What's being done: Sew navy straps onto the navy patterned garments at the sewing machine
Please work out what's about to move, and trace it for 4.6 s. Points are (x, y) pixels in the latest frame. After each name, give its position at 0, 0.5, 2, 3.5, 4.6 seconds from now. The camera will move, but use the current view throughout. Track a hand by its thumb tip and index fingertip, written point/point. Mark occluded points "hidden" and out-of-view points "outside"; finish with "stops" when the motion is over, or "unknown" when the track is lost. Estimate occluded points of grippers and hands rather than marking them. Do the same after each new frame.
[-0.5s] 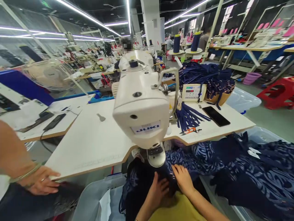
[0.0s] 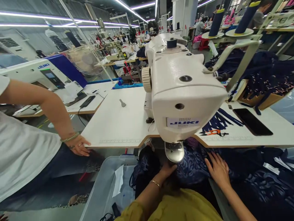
navy patterned garment: (191, 169) (191, 168) (179, 186) (186, 177) (185, 176)
navy strap: hidden hidden (190, 161) (177, 147) (177, 146)
left hand: (175, 160)/(173, 157) (177, 160)/(175, 156) (181, 171)/(178, 161) (177, 164)/(176, 150) (178, 164)/(173, 150)
right hand: (204, 161)/(203, 155) (209, 165)/(208, 162) (187, 167)/(184, 167) (181, 144)/(176, 144) (182, 145)/(180, 145)

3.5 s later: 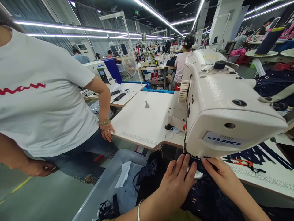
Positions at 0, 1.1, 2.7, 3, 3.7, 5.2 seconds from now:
navy patterned garment: (202, 196) (201, 195) hidden hidden (200, 188) (200, 189)
right hand: (202, 160)/(196, 158) (202, 161)/(199, 160) (196, 153)/(202, 157) unknown

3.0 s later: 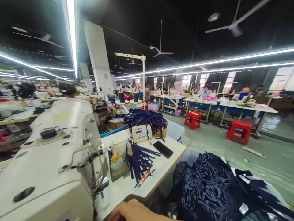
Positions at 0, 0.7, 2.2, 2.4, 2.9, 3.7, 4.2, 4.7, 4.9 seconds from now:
navy strap: hidden hidden hidden hidden hidden hidden (138, 169) outside (116, 220)
left hand: (151, 201)/(152, 186) outside outside outside outside outside outside outside outside

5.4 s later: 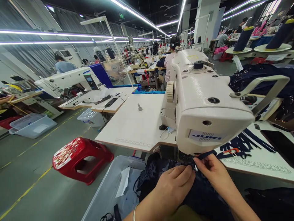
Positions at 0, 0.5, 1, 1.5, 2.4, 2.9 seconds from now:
navy patterned garment: (198, 196) (197, 194) (198, 192) (206, 187) (208, 185) (204, 180)
navy strap: (206, 155) (203, 157) (195, 159) hidden hidden hidden
left hand: (191, 183)/(197, 173) (191, 182)/(197, 172) (191, 179)/(197, 170) (196, 181)/(196, 164) (199, 176)/(196, 160) (200, 174)/(192, 160)
right hand: (195, 159)/(195, 157) (195, 158)/(195, 158) (198, 155)/(197, 159) (194, 152)/(190, 151) (192, 149)/(190, 146) (191, 150)/(188, 146)

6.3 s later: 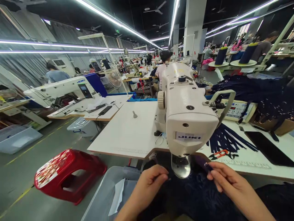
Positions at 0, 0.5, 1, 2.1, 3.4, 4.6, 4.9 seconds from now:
navy patterned garment: (186, 196) (187, 205) (187, 209) (193, 203) (195, 213) (189, 203) (192, 200)
navy strap: (208, 168) (187, 182) (189, 188) (192, 179) (210, 188) (192, 162) (188, 162)
left hand: (167, 174)/(168, 181) (182, 183)/(184, 182) (182, 186)/(187, 189) (189, 189)/(184, 185) (187, 193)/(192, 193) (182, 188)/(187, 179) (184, 187)/(189, 177)
right hand: (214, 171)/(208, 167) (192, 184)/(189, 183) (190, 182)/(184, 182) (201, 181)/(198, 177) (197, 191)/(198, 195) (185, 169)/(184, 168) (185, 162)/(188, 162)

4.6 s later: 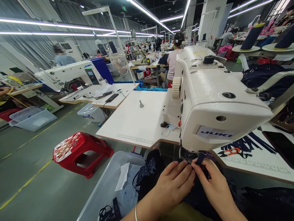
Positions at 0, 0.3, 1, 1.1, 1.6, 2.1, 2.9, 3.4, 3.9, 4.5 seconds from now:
navy patterned garment: (198, 198) (200, 195) (206, 191) (205, 191) (203, 189) (203, 196) (202, 203) (199, 197) (200, 193) (205, 188)
navy strap: (202, 158) (198, 157) hidden hidden hidden (204, 159) (218, 182) (206, 164) (199, 156) hidden
left hand: (190, 182)/(196, 174) (192, 181)/(198, 172) (195, 172)/(196, 159) (195, 172)/(195, 158) (194, 174)/(195, 163) (199, 175)/(195, 169) (196, 180)/(190, 184) (190, 173)/(186, 168) (190, 179)/(198, 171) (197, 172)/(195, 158)
right hand: (195, 164)/(193, 163) (194, 157)/(196, 156) (197, 147)/(194, 149) (196, 147)/(193, 149) (198, 148)/(193, 148) (200, 167)/(198, 167) (203, 180)/(203, 185) (196, 166)/(197, 167) (196, 156)/(197, 157) (195, 145)/(192, 141)

